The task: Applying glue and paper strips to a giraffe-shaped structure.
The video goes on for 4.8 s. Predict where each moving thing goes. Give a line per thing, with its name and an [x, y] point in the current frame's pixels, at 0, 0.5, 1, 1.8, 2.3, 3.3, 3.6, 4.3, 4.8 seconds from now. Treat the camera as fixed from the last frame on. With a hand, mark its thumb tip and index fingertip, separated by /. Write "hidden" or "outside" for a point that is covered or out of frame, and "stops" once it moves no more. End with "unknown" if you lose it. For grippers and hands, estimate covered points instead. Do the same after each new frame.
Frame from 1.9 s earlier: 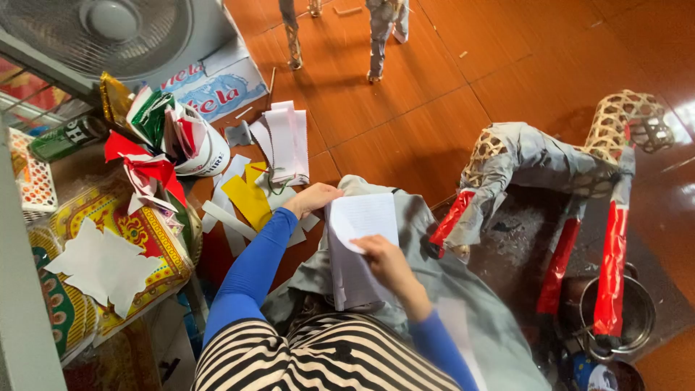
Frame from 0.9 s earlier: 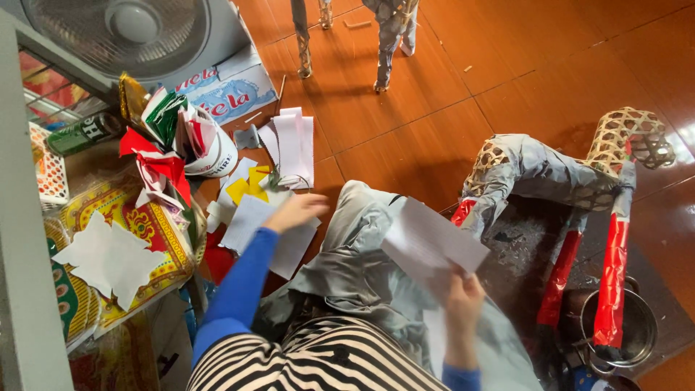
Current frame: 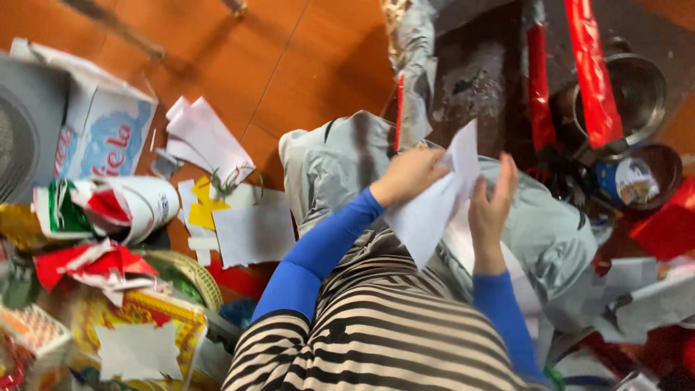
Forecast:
bamboo giraffe frame covered in paper: [456, 9] [456, 9] [456, 9] outside outside outside outside [424, 43] [425, 49]
white paper sheet: [437, 201] [402, 140] [403, 141] [408, 141] [417, 122] [410, 126] [410, 122] [414, 112] [416, 103]
left hand: [447, 171]/[438, 166] [402, 108]/[396, 114] [403, 111]/[407, 112] [419, 128]/[416, 103] [423, 135]/[420, 118] [421, 133]/[422, 129] [423, 135]/[423, 129] [419, 133]/[421, 125] [404, 114]/[421, 121]
right hand: [479, 176]/[503, 154] [431, 107]/[434, 95] [431, 124]/[435, 112] [424, 125]/[410, 125] [436, 126]/[424, 126] [418, 162]/[413, 147] [407, 184]/[404, 168] [411, 161]/[407, 152] [409, 138]/[414, 134]

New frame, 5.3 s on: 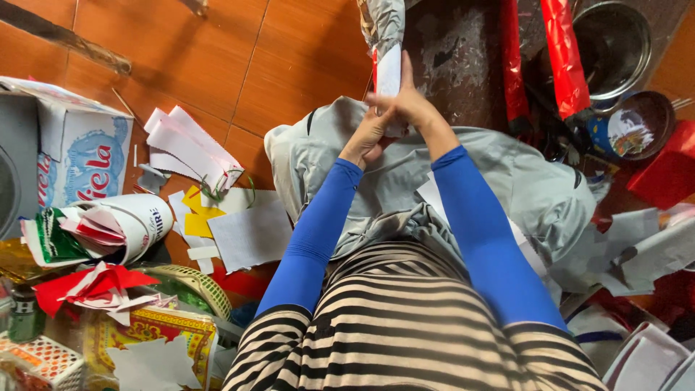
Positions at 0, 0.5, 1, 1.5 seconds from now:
bamboo giraffe frame covered in paper: [387, 16] outside outside outside
white paper sheet: [389, 74] [370, 72] [332, 56] [337, 60]
left hand: [395, 105]/[399, 104] [382, 104]/[386, 102] [337, 86]/[336, 92] [336, 85]/[342, 84]
right hand: [367, 98]/[407, 46] [402, 63]/[421, 44] [567, 218]/[566, 212] [581, 271]/[574, 270]

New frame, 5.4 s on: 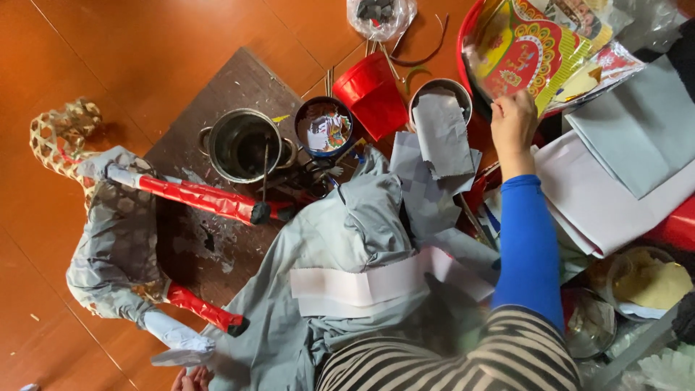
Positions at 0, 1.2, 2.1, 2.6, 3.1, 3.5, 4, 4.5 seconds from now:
black paper sheet: hidden [452, 131] [237, 330] [235, 343] outside outside stops
black paper sheet: hidden [451, 132] [276, 270] [279, 317] [265, 252] [280, 278] [284, 262] [293, 278]
black paper sheet: hidden [449, 136] [270, 277] [267, 328] [255, 273] [267, 305] [270, 288] [280, 300]
left hand: [178, 367]/[177, 358] [215, 365]/[221, 360] [205, 387]/[202, 368] outside outside [245, 363]/[208, 360] [243, 360]/[229, 313] [257, 321]/[253, 304]
right hand: [493, 105]/[498, 106] [422, 178]/[435, 180] outside [254, 304]/[244, 301] [260, 259]/[258, 256] [268, 293]/[265, 295] [258, 236]/[253, 242] [233, 270]/[239, 258]

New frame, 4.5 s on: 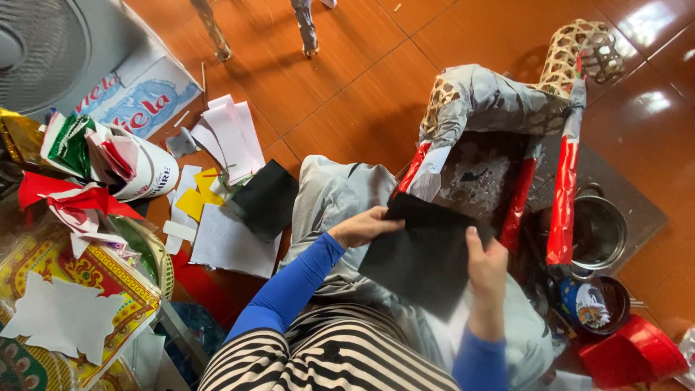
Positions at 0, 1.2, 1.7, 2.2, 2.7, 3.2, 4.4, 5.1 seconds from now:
bamboo giraffe frame covered in paper: [505, 105] [505, 105] [505, 105] [505, 105] [505, 105] [505, 105] [505, 105] [469, 147]
white paper sheet: [430, 173] [430, 173] [430, 173] [430, 173] [430, 173] [430, 173] [430, 173] [465, 180]
black paper sheet: [424, 255] [453, 257] [418, 232] [252, 224] [264, 252] stops
black paper sheet: [424, 255] [453, 257] [429, 238] [447, 233] [457, 260] [443, 257] [423, 243] [433, 214]
left hand: [401, 226]/[411, 219] [392, 203]/[416, 200] [385, 204]/[388, 199] [226, 222]/[221, 218] [365, 241]/[370, 245] [436, 249]/[441, 252] [396, 222]/[408, 229] [423, 226]/[425, 218]
right hand: [475, 227]/[476, 226] [441, 229]/[443, 226] [422, 237]/[426, 229] [470, 232]/[471, 219] [469, 260]/[468, 250] [459, 253]/[457, 240] [467, 232]/[477, 217] [448, 216]/[454, 215]

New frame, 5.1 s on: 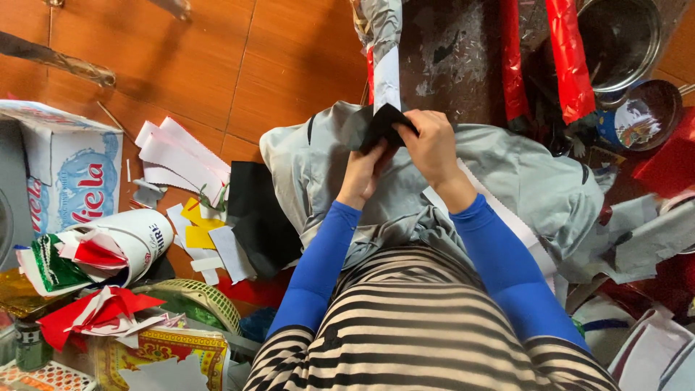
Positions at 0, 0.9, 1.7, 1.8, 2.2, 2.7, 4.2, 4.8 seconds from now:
bamboo giraffe frame covered in paper: [380, 20] [383, 15] [382, 18] [382, 18] [381, 20] [379, 25] [361, 10] outside
white paper sheet: [387, 79] [389, 73] [385, 71] [385, 73] [385, 73] [389, 82] [375, 68] [358, 85]
black paper sheet: [384, 126] [390, 122] [401, 128] [401, 129] [412, 127] [420, 125] [384, 115] [363, 142]
left hand: [383, 142]/[384, 128] [384, 114]/[386, 109] [392, 96]/[367, 74] [395, 96]/[374, 74] [406, 103]/[390, 79] [410, 106]/[405, 98] [394, 97]/[394, 95] [378, 109]/[380, 114]
right hand: [397, 125]/[403, 120] [393, 92]/[394, 85] [390, 94]/[393, 83] [389, 94]/[394, 85] [454, 125]/[447, 114] [417, 112]/[403, 103] [402, 52]/[418, 20] [415, 153]/[428, 119]

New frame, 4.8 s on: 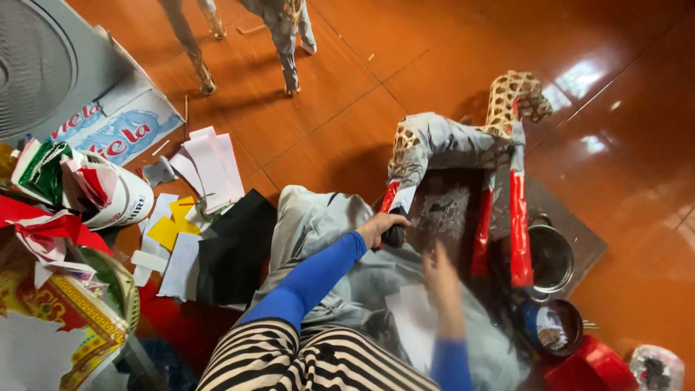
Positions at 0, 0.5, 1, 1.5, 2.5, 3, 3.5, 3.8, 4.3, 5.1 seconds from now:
bamboo giraffe frame covered in paper: [456, 143] [461, 146] [471, 142] [553, 146] [485, 138] [475, 136] [485, 140] stops
white paper sheet: [404, 199] [404, 198] [407, 199] [417, 201] [411, 197] [419, 194] stops
black paper sheet: [394, 232] [393, 231] [395, 231] [399, 232] [398, 228] [393, 233] [398, 247] stops
red paper strip with white back: [415, 315] [405, 299] [541, 293] [587, 268] [544, 249] [455, 247] [446, 241] [447, 230] [462, 239] [479, 245]
left hand: [409, 221]/[407, 226] [410, 221]/[406, 226] [413, 223]/[409, 227] [421, 225]/[419, 227] [415, 213]/[411, 223] [407, 214]/[414, 212] [388, 198]/[397, 210] [396, 216]/[397, 217] [399, 215]/[401, 222] [418, 229]/[419, 223]
right hand: [423, 263]/[441, 246] [409, 311]/[429, 293] [552, 286]/[554, 285] [608, 257]/[607, 259] [526, 262]/[532, 248] [408, 227]/[406, 209] [406, 234]/[403, 216] [434, 237]/[432, 230] [454, 241]/[453, 243] [453, 239]/[451, 238]

